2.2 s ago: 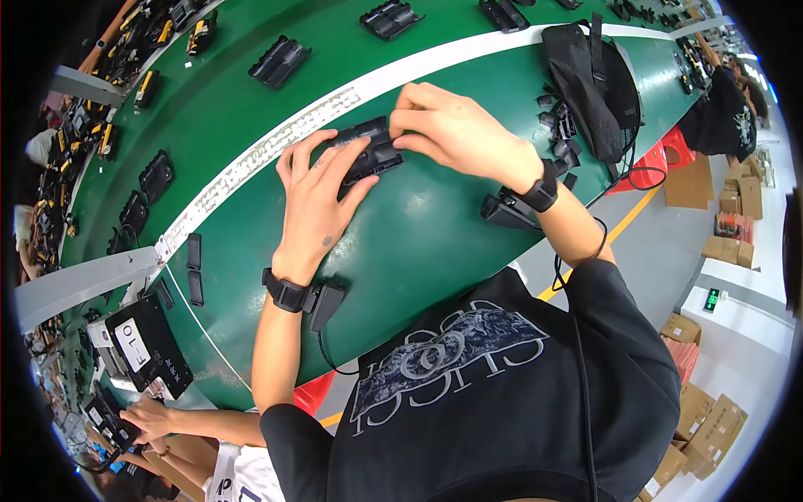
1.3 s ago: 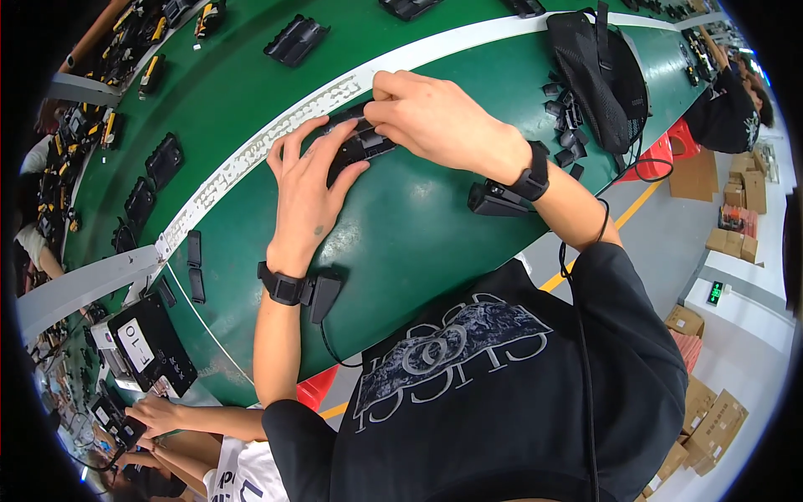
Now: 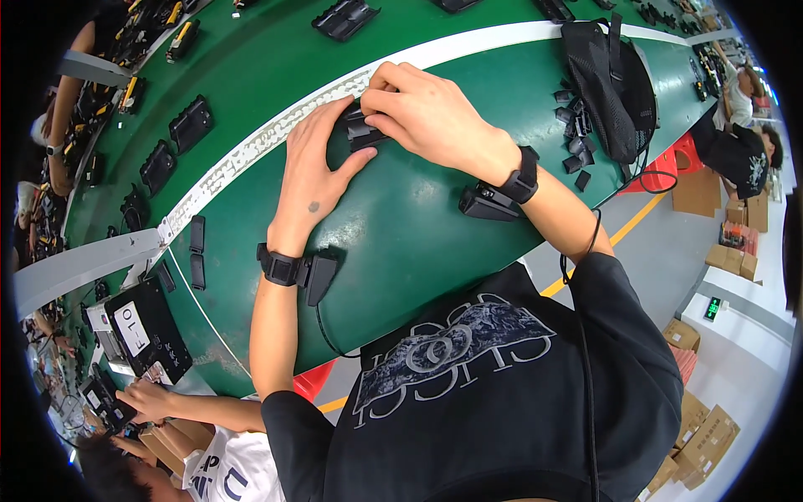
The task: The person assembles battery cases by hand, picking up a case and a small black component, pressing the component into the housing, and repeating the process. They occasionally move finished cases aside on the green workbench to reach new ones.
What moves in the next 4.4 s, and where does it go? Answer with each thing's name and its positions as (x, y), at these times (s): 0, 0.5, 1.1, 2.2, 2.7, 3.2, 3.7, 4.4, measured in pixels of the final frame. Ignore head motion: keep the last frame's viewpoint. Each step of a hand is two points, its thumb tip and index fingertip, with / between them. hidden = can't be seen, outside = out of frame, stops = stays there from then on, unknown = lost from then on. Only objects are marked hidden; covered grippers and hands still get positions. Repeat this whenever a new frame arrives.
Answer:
black battery case: (360, 125) (361, 121) (366, 123) (362, 116) (351, 134) (368, 136) (369, 130) (379, 125)
small black component: hidden hidden hidden (387, 62) (434, 103) (399, 128) hidden hidden
left hand: (371, 153)/(351, 99) (367, 151)/(356, 110) (369, 146)/(363, 116) (375, 148)/(343, 104) (339, 166)/(356, 127) (349, 169)/(363, 128) (371, 164)/(371, 126) (377, 159)/(384, 122)
right hand: (374, 118)/(372, 109) (374, 118)/(366, 109) (377, 111)/(376, 103) (397, 71)/(411, 63) (443, 102)/(452, 98) (410, 125)/(419, 118) (387, 131)/(394, 124) (399, 126)/(407, 120)

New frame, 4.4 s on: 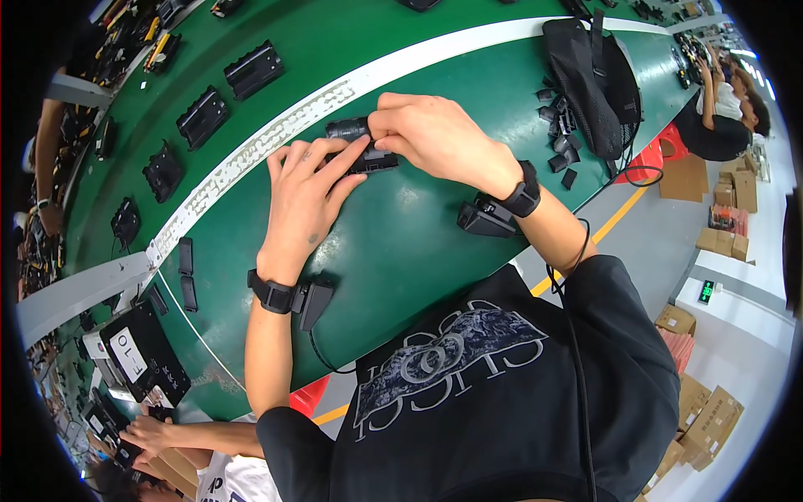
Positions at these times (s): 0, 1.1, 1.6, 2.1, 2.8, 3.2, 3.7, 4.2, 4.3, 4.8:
black battery case: (363, 143) (381, 110) (356, 125) (357, 136) (348, 146) (342, 143) (345, 136) (344, 148) stops
small black component: hidden hidden (374, 102) (373, 120) (379, 128) (375, 136) (380, 129) (379, 131) (379, 130) (382, 126)
left hand: (362, 179)/(368, 141) (368, 151)/(370, 113) (344, 165)/(346, 149) (316, 160)/(313, 134) (311, 156)/(323, 127) (311, 154)/(315, 125) (331, 168)/(321, 125) (315, 161)/(320, 124) stops
right hand: (383, 143)/(391, 137) (405, 108)/(414, 101) (396, 90)/(399, 86) (387, 105)/(392, 104) (388, 119)/(394, 121) (382, 124)/(388, 126) (383, 122)/(386, 121) (381, 124)/(382, 122) (381, 124)/(383, 122) (386, 120)/(388, 119)

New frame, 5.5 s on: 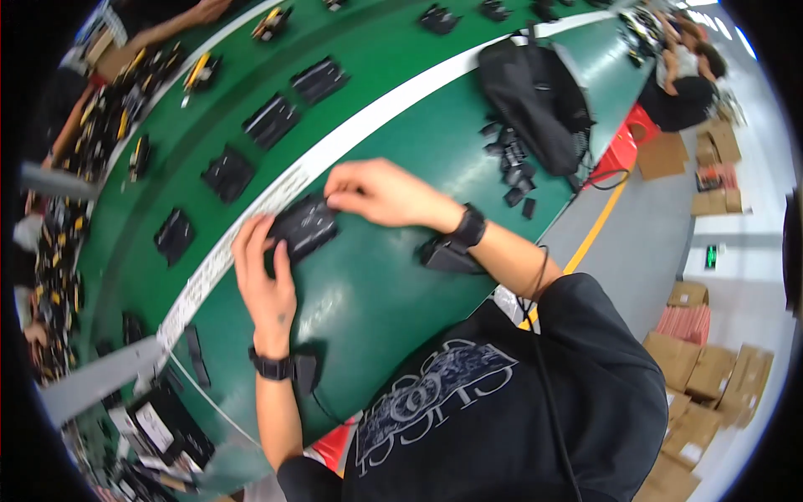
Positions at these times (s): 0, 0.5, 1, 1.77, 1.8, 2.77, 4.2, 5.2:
black battery case: (302, 227) (296, 216) (296, 217) (206, 335) (202, 349) (244, 426) (234, 425) (234, 425)
small black component: (353, 178) (365, 156) (387, 195) stops
black battery case: (438, 19) (438, 19) (438, 19) (470, 39) (466, 44) (480, 59) (491, 59) (398, 38)
black battery case: (319, 79) (319, 79) (319, 79) (319, 79) (319, 79) (319, 79) (319, 79) (384, 56)
black battery case: (173, 235) (173, 235) (173, 235) (173, 235) (173, 235) (173, 235) (173, 235) (252, 147)
left hand: (280, 245)/(271, 218) (278, 235)/(266, 206) (289, 233)/(271, 204) (210, 364)/(179, 354) (208, 378)/(178, 370) (247, 448)/(223, 441) (230, 452)/(221, 451) (273, 142)/(250, 103)
right hand: (332, 202)/(332, 196) (379, 149)/(385, 139) (475, 31)/(478, 27) (459, 32)/(470, 28) (455, 36)/(467, 33) (464, 51)/(471, 43) (478, 45)/(479, 38) (396, 45)/(389, 28)

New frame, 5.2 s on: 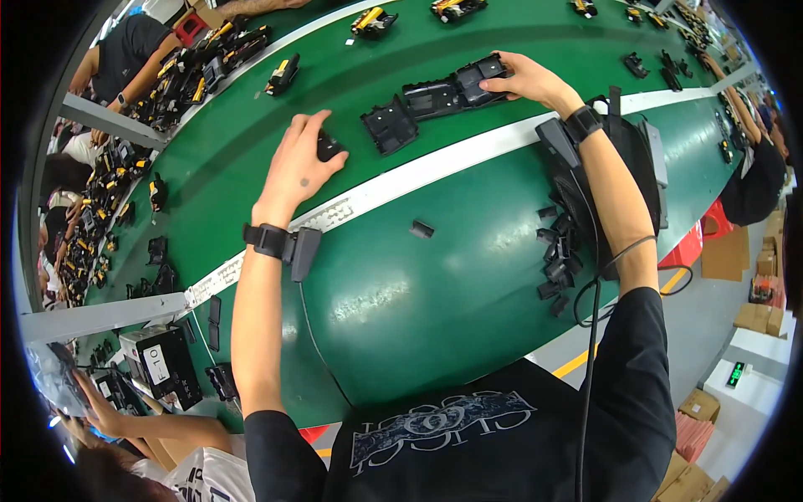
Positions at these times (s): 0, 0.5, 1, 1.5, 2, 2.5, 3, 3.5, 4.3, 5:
small black component: (423, 228) (423, 228) (423, 228) (423, 228) hidden hidden hidden hidden (462, 261) (412, 266)
black battery case: (483, 78) (506, 60) (455, 111) (400, 167) (316, 309) (309, 325) (291, 336) (276, 346) stops
black battery case: (469, 85) (437, 101) (380, 200) (301, 292) (277, 341) (258, 385) (244, 422) (278, 375) (280, 407) (295, 360)
black battery case: (389, 125) (435, 127) (286, 332) (257, 353) (246, 358) stops
black battery case: (324, 143) (402, 150) (276, 342) (252, 362) (238, 368) stops
left hand: (339, 157)/(325, 111) (417, 178)/(406, 134) (305, 354)/(274, 323) (277, 372)/(246, 347) (329, 351)/(290, 330) (319, 358)/(271, 344) (299, 360)/(264, 340) (317, 350)/(289, 327) (335, 351)/(329, 344) (338, 328)/(330, 321)
right hand: (479, 85)/(476, 64) (503, 70)/(500, 65) (454, 112)/(462, 84) (400, 170)/(401, 140) (315, 319)/(317, 296) (322, 324)/(332, 320) (326, 333)/(331, 323) (385, 285)/(384, 269) (419, 287)/(422, 283) (398, 284)/(397, 269)

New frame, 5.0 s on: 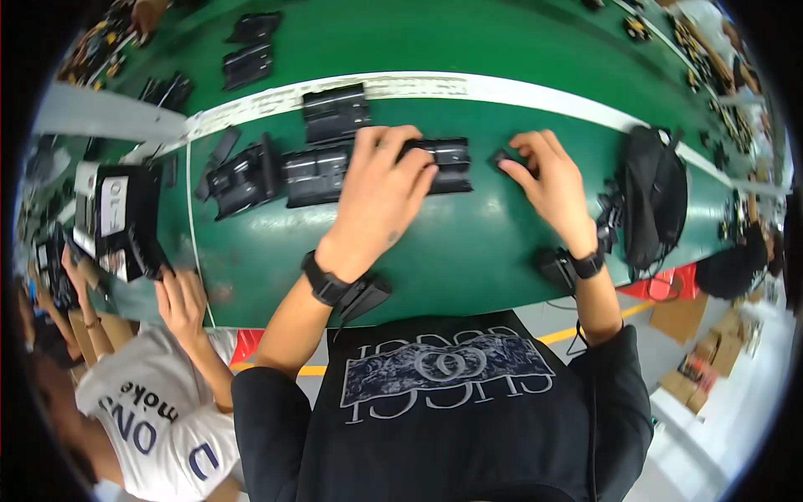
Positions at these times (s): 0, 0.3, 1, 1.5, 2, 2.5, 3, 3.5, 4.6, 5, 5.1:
small black component: (504, 159) (504, 156) (525, 141) (513, 133) (526, 151) (534, 154) (504, 155) (488, 168) hidden hidden hidden
black battery case: (437, 166) (475, 155) (460, 87) (429, 37) stops
black battery case: (253, 26) (253, 26) (253, 26) (286, 18) (363, 30) (461, 230) (449, 193) (449, 193) (478, 177) (472, 174) (471, 175)
left hand: (434, 174)/(431, 162) (449, 186)/(450, 154) (459, 123)/(456, 82) (259, 18)/(271, 1) (330, 40)/(333, 28) (424, 226)/(432, 197) (111, 282)/(97, 276) (292, 183)/(279, 154) (471, 214)/(474, 166) (467, 208)/(474, 168) (465, 207)/(473, 169)
right hand: (511, 162)/(519, 147) (515, 160)/(522, 150) (524, 150)/(529, 142) (522, 139)/(528, 135) (530, 159)/(534, 155) (538, 164)/(544, 163) (514, 153)/(519, 145) (497, 193)/(501, 178) (510, 179)/(510, 168) (500, 180)/(502, 174) (498, 181)/(501, 174)

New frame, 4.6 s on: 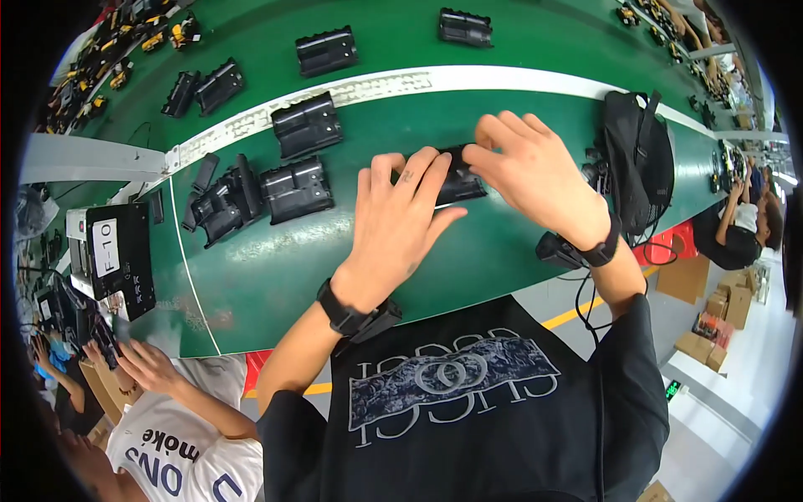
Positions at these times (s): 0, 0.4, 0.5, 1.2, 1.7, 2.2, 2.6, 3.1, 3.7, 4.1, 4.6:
black battery case: (452, 176) (449, 171) (449, 172) (465, 184) (470, 173) (483, 173) (487, 169) (497, 116) (479, 55) (468, 27) (468, 27)
black battery case: (326, 51) (326, 51) (326, 51) (326, 51) (326, 51) (326, 51) (326, 51) (326, 51) (326, 51) (349, 59) (484, 113)
left hand: (452, 213)/(446, 165) (448, 207)/(447, 166) (446, 207)/(446, 168) (437, 243)/(442, 210) (442, 246)/(446, 214) (451, 248)/(451, 224) (456, 247)/(455, 227) (472, 205)/(475, 178) (474, 91)/(475, 64) (400, 63)/(396, 51) (468, 151)/(467, 133)
right hand: (486, 169)/(484, 159) (476, 173)/(476, 167) (474, 174)/(475, 167) (465, 213)/(470, 205) (474, 214)/(483, 206) (481, 226)/(493, 218) (481, 226)/(492, 222) (559, 221)/(562, 202) (598, 213)/(607, 194) (588, 160)/(595, 157) (593, 144)/(608, 145)

